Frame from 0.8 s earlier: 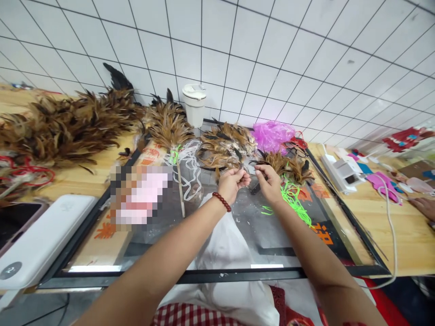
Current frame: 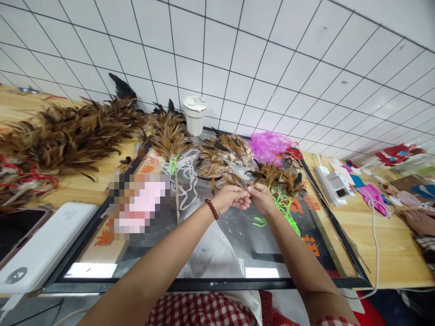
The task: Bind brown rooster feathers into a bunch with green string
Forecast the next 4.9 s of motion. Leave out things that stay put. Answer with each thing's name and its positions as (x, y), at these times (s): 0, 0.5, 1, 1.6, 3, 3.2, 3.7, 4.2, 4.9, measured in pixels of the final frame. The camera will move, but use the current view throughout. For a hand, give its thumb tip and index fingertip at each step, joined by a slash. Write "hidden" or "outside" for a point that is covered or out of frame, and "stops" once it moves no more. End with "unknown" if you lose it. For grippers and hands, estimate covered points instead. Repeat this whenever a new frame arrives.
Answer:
small bunch of brown feathers: (241, 183) (240, 182) (237, 181) (240, 183) (236, 177) (233, 177) (234, 177) (232, 175) (236, 178)
left hand: (250, 192)/(248, 198) (249, 191)/(248, 195) (243, 185)/(245, 185) (251, 192)/(250, 197) (238, 181)/(239, 181) (240, 182)/(239, 182) (239, 182)/(237, 183) (239, 181)/(239, 181) (245, 185)/(243, 189)
right hand: (248, 189)/(247, 191) (246, 189)/(246, 190) (241, 191)/(250, 174) (252, 183)/(253, 189) (247, 186)/(245, 189) (249, 199)/(249, 201) (249, 199)/(246, 198) (245, 198)/(245, 202) (246, 181)/(241, 180)

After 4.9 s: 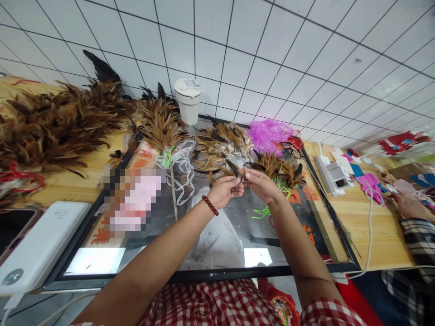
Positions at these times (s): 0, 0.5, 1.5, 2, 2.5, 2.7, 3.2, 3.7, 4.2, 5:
left hand: (243, 178)/(241, 182) (244, 180)/(244, 182) (236, 173)/(234, 177) (240, 176)/(240, 175) (239, 174)/(239, 177) (239, 174)/(238, 175) (239, 175)/(239, 177) (244, 179)/(242, 181) (239, 174)/(238, 175) (249, 189)/(246, 192)
right hand: (244, 175)/(239, 173) (241, 175)/(241, 177) (239, 181)/(238, 179) (238, 178)/(239, 185) (255, 177)/(252, 176) (253, 179)/(250, 178) (253, 170)/(253, 174) (245, 173)/(244, 175) (248, 177)/(246, 179) (270, 163)/(267, 165)

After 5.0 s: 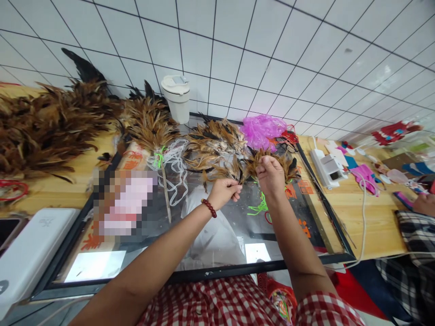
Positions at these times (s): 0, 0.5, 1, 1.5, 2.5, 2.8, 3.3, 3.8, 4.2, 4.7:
small bunch of brown feathers: (234, 173) (231, 171) (233, 170) (233, 169) (230, 167) (228, 167) (226, 166) stops
left hand: (243, 186)/(240, 189) (242, 188)/(241, 179) (236, 177)/(234, 180) (239, 179)/(236, 180) (231, 171)/(229, 173) stops
right hand: (262, 159)/(260, 161) (246, 168)/(250, 175) (238, 175)/(237, 176) (237, 178)/(236, 178) (248, 170)/(247, 170) (245, 171)/(249, 179) (249, 173)/(250, 170) (265, 164)/(267, 163) (247, 165)/(246, 165) (247, 149)/(248, 151)

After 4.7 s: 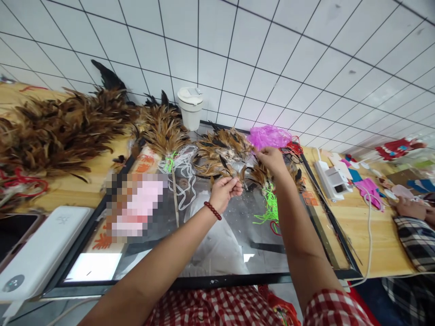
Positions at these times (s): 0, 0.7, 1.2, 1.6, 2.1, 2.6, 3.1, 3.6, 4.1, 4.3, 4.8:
small bunch of brown feathers: (232, 172) (236, 172) (234, 171) (233, 171) (238, 172) (240, 175) (239, 177) (238, 176) (237, 175) (238, 175) (242, 178)
left hand: (239, 178)/(238, 180) (242, 181)/(242, 184) (240, 179)/(240, 182) (239, 178)/(238, 180) (243, 180)/(242, 182) (244, 184)/(244, 186) (245, 187)/(244, 190) (241, 183)/(242, 185) (239, 182)/(242, 184) (241, 184)/(242, 186) (245, 189)/(249, 194)
right hand: (254, 157)/(255, 159) (239, 178)/(240, 180) (255, 150)/(251, 146) (251, 161)/(252, 164) (242, 180)/(245, 181) (244, 181)/(244, 182) (245, 183)/(242, 185) (239, 189)/(241, 174) (238, 188)/(242, 168) (242, 184)/(242, 176) (243, 186)/(245, 188)

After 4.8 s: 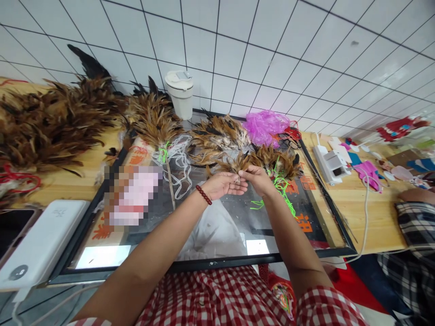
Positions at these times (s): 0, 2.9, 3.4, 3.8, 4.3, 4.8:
small bunch of brown feathers: (237, 166) (258, 164) (223, 156) (219, 155) (220, 157) (225, 159)
left hand: (240, 176)/(244, 181) (267, 172)/(267, 177) (232, 163)/(231, 165) (226, 162)/(226, 164) (226, 165)/(226, 166) (231, 167)/(229, 171)

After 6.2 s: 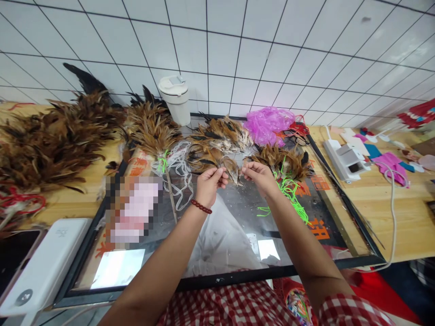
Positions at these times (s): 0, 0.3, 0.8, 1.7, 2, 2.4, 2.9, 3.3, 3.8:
small bunch of brown feathers: (218, 161) (224, 165) (227, 167) (227, 167) (228, 166) (228, 167) (225, 166) (226, 166) (229, 171)
left hand: (226, 168)/(225, 170) (230, 172)/(230, 174) (234, 175)/(233, 178) (232, 173)/(232, 176) (232, 174)/(233, 176) (236, 177)/(234, 181) (232, 174)/(232, 177) (227, 171)/(228, 174) (241, 181)/(238, 186)
right hand: (243, 169)/(244, 170) (237, 171)/(236, 171) (248, 164)/(244, 163) (242, 169)/(242, 171) (236, 171)/(235, 176) (234, 176)/(231, 177) (237, 158)/(236, 158) (246, 171)/(241, 175) (238, 174)/(234, 172)

